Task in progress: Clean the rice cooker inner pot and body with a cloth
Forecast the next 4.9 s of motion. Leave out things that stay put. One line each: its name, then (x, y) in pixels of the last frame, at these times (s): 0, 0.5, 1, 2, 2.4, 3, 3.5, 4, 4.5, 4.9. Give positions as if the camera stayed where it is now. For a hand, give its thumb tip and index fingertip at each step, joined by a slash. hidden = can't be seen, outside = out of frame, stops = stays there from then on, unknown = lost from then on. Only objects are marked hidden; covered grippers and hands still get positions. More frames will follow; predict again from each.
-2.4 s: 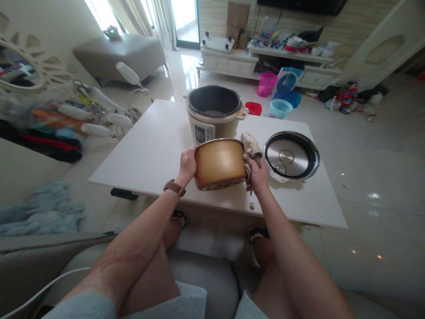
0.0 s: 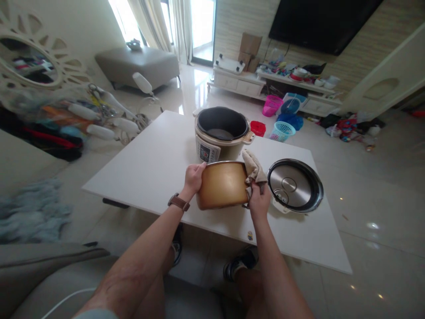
golden inner pot: (223, 184) (222, 183) (224, 181) (224, 181) (222, 181) (225, 180) (220, 181) (227, 182) (232, 181) (228, 181)
beige cloth: (254, 170) (253, 169) (254, 167) (252, 167) (252, 168) (258, 168) (244, 168) (256, 169) (265, 170) (257, 167)
left hand: (206, 162)/(198, 176) (204, 161)/(197, 174) (203, 159)/(197, 172) (214, 158)/(204, 169) (213, 160)/(202, 170) (217, 162)/(206, 171) (216, 162)/(207, 172) (213, 163)/(204, 172) (211, 159)/(210, 167) (215, 159)/(208, 171)
right hand: (254, 181)/(251, 182) (253, 181)/(251, 181) (252, 178)/(251, 178) (249, 180)/(249, 180) (249, 180)/(249, 179) (256, 179)/(252, 178) (244, 183)/(247, 171) unknown

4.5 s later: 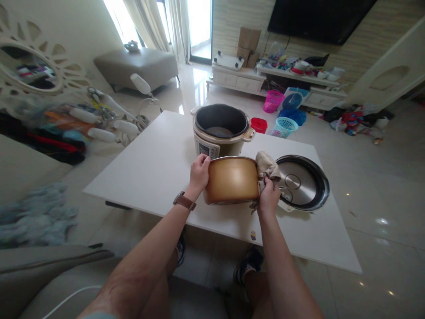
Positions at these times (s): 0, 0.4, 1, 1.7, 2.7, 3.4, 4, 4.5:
beige cloth: (267, 167) (258, 165) (252, 165) (266, 167) (252, 164) (252, 165) (266, 167) (258, 166)
left hand: (210, 157)/(209, 165) (214, 158)/(207, 170) (210, 158)/(203, 170) (204, 156)/(206, 167) (217, 160)/(209, 170) stops
right hand: (267, 177)/(264, 175) (256, 178)/(256, 173) (251, 179)/(252, 172) (266, 176)/(264, 173) (252, 177)/(253, 173) (252, 182)/(253, 169) (267, 175)/(264, 173) (257, 182)/(257, 172)

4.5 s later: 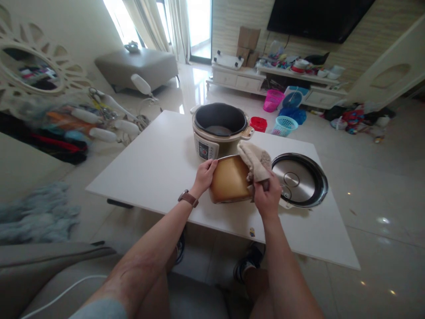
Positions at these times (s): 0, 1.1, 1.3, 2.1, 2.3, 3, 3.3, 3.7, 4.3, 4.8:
beige cloth: (256, 163) (263, 163) (253, 162) (267, 166) (260, 163) (265, 163) (264, 164) (260, 163) (260, 162) (264, 161)
left hand: (217, 159)/(211, 171) (217, 157)/(208, 169) (221, 160)/(210, 172) (222, 162)/(211, 173) (222, 162)/(211, 173) (221, 162)/(210, 173) (221, 160)/(220, 161) (222, 160)/(211, 169) stops
right hand: (255, 178)/(255, 169) (263, 174)/(261, 172) (253, 179)/(252, 170) (268, 174)/(264, 173) (259, 177)/(258, 171) (263, 172)/(261, 173) (262, 173)/(260, 174) (258, 173)/(255, 176) (255, 172)/(255, 174) (261, 173)/(258, 172)

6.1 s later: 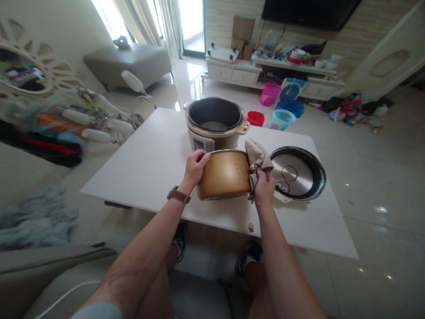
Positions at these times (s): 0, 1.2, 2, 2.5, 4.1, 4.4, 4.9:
beige cloth: (258, 159) (238, 158) (266, 162) (255, 156) (253, 156) (261, 159) (243, 159)
left hand: (210, 154)/(206, 162) (218, 159)/(209, 167) (215, 161)/(208, 170) (214, 159)/(206, 170) (216, 157)/(207, 167) stops
right hand: (259, 167)/(256, 166) (240, 179)/(239, 163) (266, 168)/(262, 167) (256, 171)/(255, 171) (250, 168)/(253, 163) (259, 167)/(256, 169) (243, 176)/(244, 164)

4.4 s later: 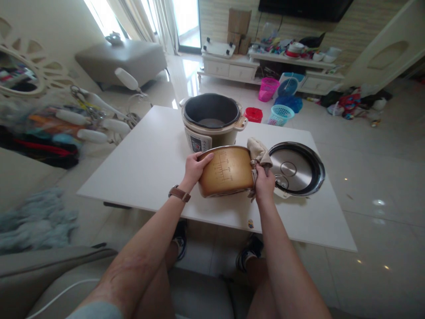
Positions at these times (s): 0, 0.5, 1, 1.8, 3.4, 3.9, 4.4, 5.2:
beige cloth: (260, 155) (241, 155) (262, 158) (256, 155) (259, 154) (248, 152) (261, 154) (263, 156)
right hand: (257, 163)/(255, 165) (242, 173)/(242, 160) (262, 163)/(259, 162) (255, 163)/(252, 164) (258, 163)/(255, 163) (249, 165)/(250, 161) (261, 163)/(258, 164) (262, 163)/(259, 163)

